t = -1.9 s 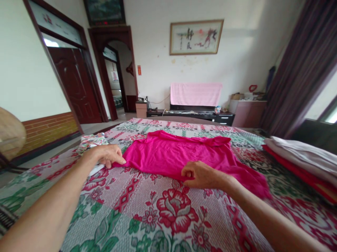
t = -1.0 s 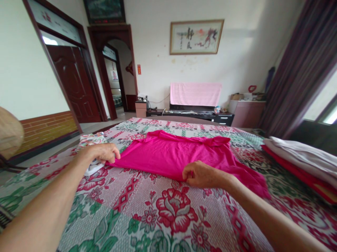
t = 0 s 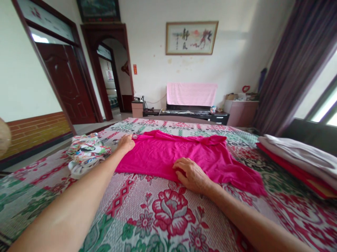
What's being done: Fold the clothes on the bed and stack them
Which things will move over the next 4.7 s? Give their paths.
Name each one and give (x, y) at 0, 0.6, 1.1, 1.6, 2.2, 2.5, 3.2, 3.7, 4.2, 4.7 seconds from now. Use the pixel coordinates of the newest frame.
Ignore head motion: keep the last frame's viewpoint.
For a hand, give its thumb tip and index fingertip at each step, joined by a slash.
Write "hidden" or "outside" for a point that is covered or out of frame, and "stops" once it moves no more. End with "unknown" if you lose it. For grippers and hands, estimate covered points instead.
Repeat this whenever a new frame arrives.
left hand: (132, 141)/(133, 138) (139, 142)/(137, 141) (128, 143)/(127, 146) (124, 141)/(124, 142) (146, 145)/(144, 142) (165, 160)/(164, 155) (165, 160)/(164, 155) (165, 160)/(163, 154) (177, 163)/(178, 160) (203, 188)/(210, 188)
right hand: (178, 172)/(173, 171) (178, 172)/(173, 171) (178, 172)/(173, 171) (175, 175)/(168, 172) (174, 176)/(170, 176) (185, 176)/(183, 176) (233, 175)/(229, 167) (243, 170)/(233, 166) (243, 166)/(235, 174) (255, 168)/(248, 172)

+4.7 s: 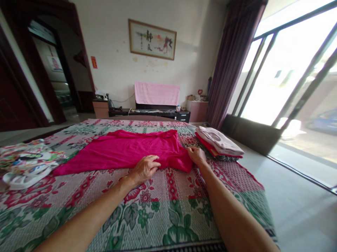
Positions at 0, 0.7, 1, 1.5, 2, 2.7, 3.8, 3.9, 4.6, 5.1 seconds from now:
left hand: (156, 167)/(161, 166) (158, 167)/(160, 160) (161, 173)/(164, 165) (160, 174)/(163, 167) (146, 153)/(146, 151) (140, 154)/(138, 151) stops
right hand: (189, 148)/(187, 151) (185, 145)/(184, 150) (184, 144)/(183, 146) (188, 148)/(187, 147) (188, 149)/(187, 147) unknown

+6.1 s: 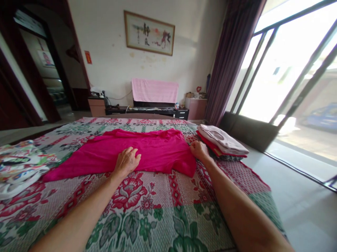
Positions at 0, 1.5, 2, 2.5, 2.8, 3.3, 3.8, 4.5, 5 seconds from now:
left hand: (139, 154)/(138, 150) (175, 179)/(175, 171) (166, 175)/(168, 177) (160, 168)/(163, 172) (167, 178)/(172, 174) (187, 180)/(185, 183) (191, 183)/(187, 181) (183, 176)/(184, 176) (139, 167)/(142, 169)
right hand: (191, 147)/(190, 148) (185, 160)/(185, 162) (197, 172)/(193, 176) unknown

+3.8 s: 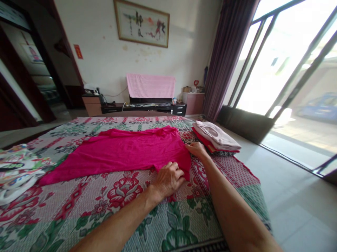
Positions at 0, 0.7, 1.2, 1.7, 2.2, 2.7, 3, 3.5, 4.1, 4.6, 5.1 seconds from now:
left hand: (185, 180)/(182, 178) (177, 173)/(179, 173) (135, 166)/(138, 168) (133, 162)/(134, 164) (129, 164)/(130, 167) (126, 160)/(128, 164) (127, 161)/(129, 164) (128, 163)/(128, 158) (112, 162)/(112, 159) (112, 166)/(112, 166) (93, 160)/(82, 157)
right hand: (187, 146)/(188, 151) (190, 143)/(189, 142) (153, 167)/(154, 165) (161, 170)/(154, 175) (145, 168)/(145, 169) (146, 170)/(145, 172) (140, 168)/(141, 171) (138, 172)/(137, 172) (137, 169)/(134, 171) (129, 166)/(130, 170) (125, 172)/(123, 172)

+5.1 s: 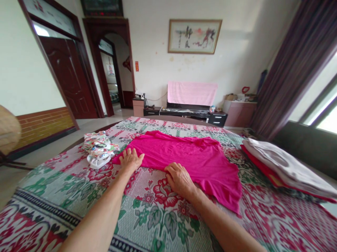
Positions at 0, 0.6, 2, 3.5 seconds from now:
left hand: (142, 154)/(134, 150) (137, 156)/(126, 152) (150, 163)/(146, 168) (122, 162)/(124, 164)
right hand: (167, 175)/(165, 173) (168, 176)/(166, 178) (168, 179)/(160, 178) (220, 192)/(213, 188)

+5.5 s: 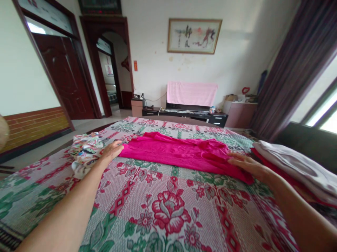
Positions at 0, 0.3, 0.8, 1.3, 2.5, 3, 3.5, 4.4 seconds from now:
left hand: (122, 145)/(122, 142) (122, 145)/(122, 140) (126, 144)/(123, 141) (125, 146)/(123, 141) (126, 147)/(123, 142) (126, 148)/(124, 142) (126, 146)/(122, 140) (195, 169)/(198, 170)
right hand: (228, 158)/(225, 155) (229, 162)/(226, 159) (234, 157)/(230, 160) unknown

